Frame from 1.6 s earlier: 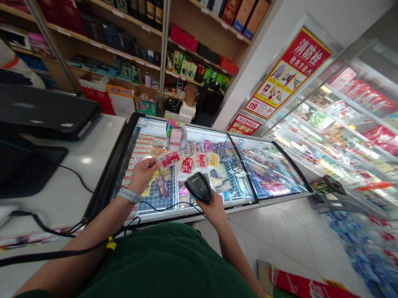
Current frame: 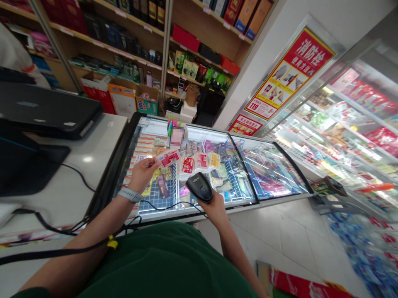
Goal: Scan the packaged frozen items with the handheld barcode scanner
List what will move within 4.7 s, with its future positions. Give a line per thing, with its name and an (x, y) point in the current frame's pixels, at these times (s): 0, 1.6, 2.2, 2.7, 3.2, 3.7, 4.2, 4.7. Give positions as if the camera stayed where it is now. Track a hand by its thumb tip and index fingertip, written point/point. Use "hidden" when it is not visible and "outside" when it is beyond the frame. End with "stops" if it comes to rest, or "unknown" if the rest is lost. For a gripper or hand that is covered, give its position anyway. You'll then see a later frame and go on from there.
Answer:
black handheld barcode scanner: (200, 187) (204, 189) (208, 189) (209, 189) (208, 189) (207, 188) stops
clear packet with red label: (169, 158) (142, 162) stops
clear packet with red label: (187, 166) (187, 166) (187, 166) (187, 166) (187, 166) (185, 164) (181, 159) (176, 157)
left hand: (161, 163)/(160, 162) (151, 167)/(143, 166) (194, 176)/(181, 160) (194, 174)/(181, 161) (190, 173)/(182, 163) (185, 172)/(181, 161) (180, 163)/(178, 160) (169, 157)/(171, 160)
right hand: (199, 199)/(199, 192) (203, 200)/(204, 197) (206, 202)/(207, 195) (207, 201)/(207, 196) (207, 200)/(207, 195) (205, 200)/(205, 194) stops

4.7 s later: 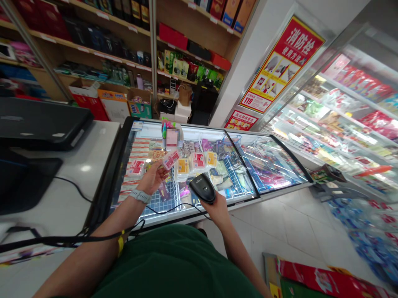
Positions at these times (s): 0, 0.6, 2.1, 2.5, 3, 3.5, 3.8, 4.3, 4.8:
black handheld barcode scanner: (202, 187) (201, 187) (199, 187) (201, 188) (202, 188) (208, 189) (212, 191) stops
clear packet with red label: (170, 160) (170, 160) (168, 160) (137, 161) (136, 166) stops
left hand: (163, 161)/(167, 162) (159, 161)/(167, 163) (156, 160)/(165, 162) (143, 167)/(139, 163) (143, 174)/(131, 164) (153, 170)/(152, 156) (170, 167)/(182, 156) (176, 166)/(187, 161) (179, 164)/(187, 162)
right hand: (201, 201)/(203, 196) (199, 200)/(201, 195) (199, 200)/(199, 193) (201, 201)/(202, 196) (201, 201)/(202, 197) (207, 201)/(208, 197) (210, 203)/(212, 199) stops

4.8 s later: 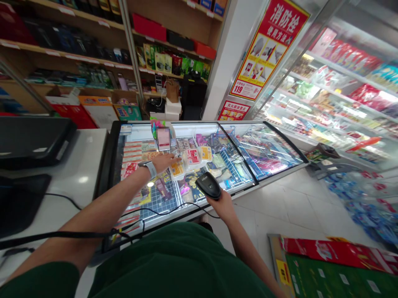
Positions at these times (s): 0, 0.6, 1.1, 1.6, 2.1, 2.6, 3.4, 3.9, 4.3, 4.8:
black handheld barcode scanner: (208, 185) (207, 184) (203, 184) (198, 184) (196, 184) (196, 184) (198, 185) (199, 184) (198, 184) (202, 185)
clear packet with yellow label: (177, 169) (169, 169) (166, 164) (164, 162) (162, 162) (162, 162) (137, 165) (130, 169) stops
left hand: (173, 163)/(181, 160) (162, 173)/(167, 163) (160, 172)/(158, 158) (163, 170)/(155, 158) (161, 170)/(152, 159) (161, 169)/(152, 160) (143, 170)/(127, 169) (140, 171)/(120, 174) (142, 171)/(124, 166) (173, 177)/(170, 158)
right hand: (207, 197)/(209, 193) (207, 196)/(208, 192) (203, 196)/(204, 193) (198, 197)/(199, 193) (197, 197)/(198, 194) (197, 197)/(197, 192) (198, 197)/(199, 193) (200, 197)/(200, 193) stops

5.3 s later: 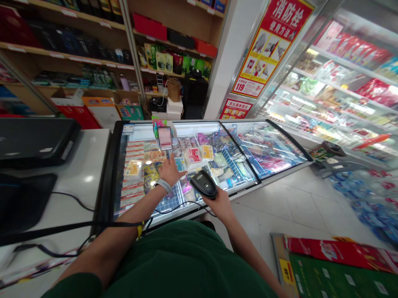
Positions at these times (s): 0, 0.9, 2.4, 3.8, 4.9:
black handheld barcode scanner: (203, 185) (203, 185) (196, 185) (193, 185) (196, 186)
clear packet with blue label: (179, 165) (174, 165) (169, 159) (170, 161) hidden
left hand: (186, 170)/(173, 154) (178, 172)/(168, 166) (168, 169)/(160, 159) (168, 171)/(161, 160) unknown
right hand: (203, 196)/(204, 189) (203, 196)/(204, 191) (199, 197)/(198, 191) stops

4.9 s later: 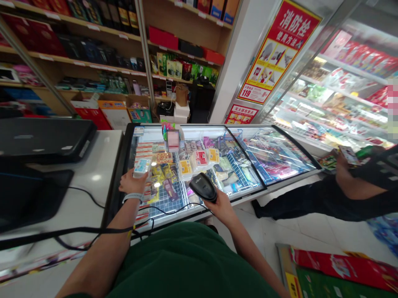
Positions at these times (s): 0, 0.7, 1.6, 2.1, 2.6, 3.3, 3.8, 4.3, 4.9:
black handheld barcode scanner: (203, 187) (208, 190) (208, 189) (207, 189) (204, 189) (192, 189) (186, 190) stops
clear packet with yellow label: (185, 167) (185, 167) (189, 170) (187, 169) (179, 170) (163, 169) (160, 169) stops
right hand: (205, 200)/(204, 193) (210, 202)/(209, 195) (210, 203)/(210, 195) (210, 202)/(210, 195) (207, 202)/(207, 195) (195, 201)/(196, 195) (191, 203)/(192, 197) stops

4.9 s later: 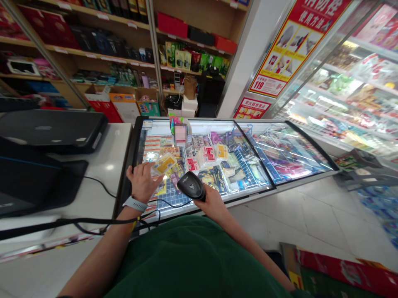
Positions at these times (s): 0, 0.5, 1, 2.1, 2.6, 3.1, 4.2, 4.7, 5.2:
black handheld barcode scanner: (191, 186) (193, 186) (199, 188) (212, 193) (212, 191) (212, 191) (202, 188) stops
clear packet with yellow label: (165, 164) (156, 161) (149, 159) stops
clear packet with red label: (192, 164) (192, 164) (192, 164) hidden hidden (186, 165) (178, 165) stops
left hand: (162, 174)/(155, 164) (157, 171)/(147, 163) (153, 166)/(142, 163) unknown
right hand: (195, 200)/(196, 193) (197, 199)/(197, 193) (201, 200)/(202, 195) (213, 206)/(213, 199) (213, 204)/(213, 198) (213, 203)/(214, 197) (204, 202)/(204, 194) stops

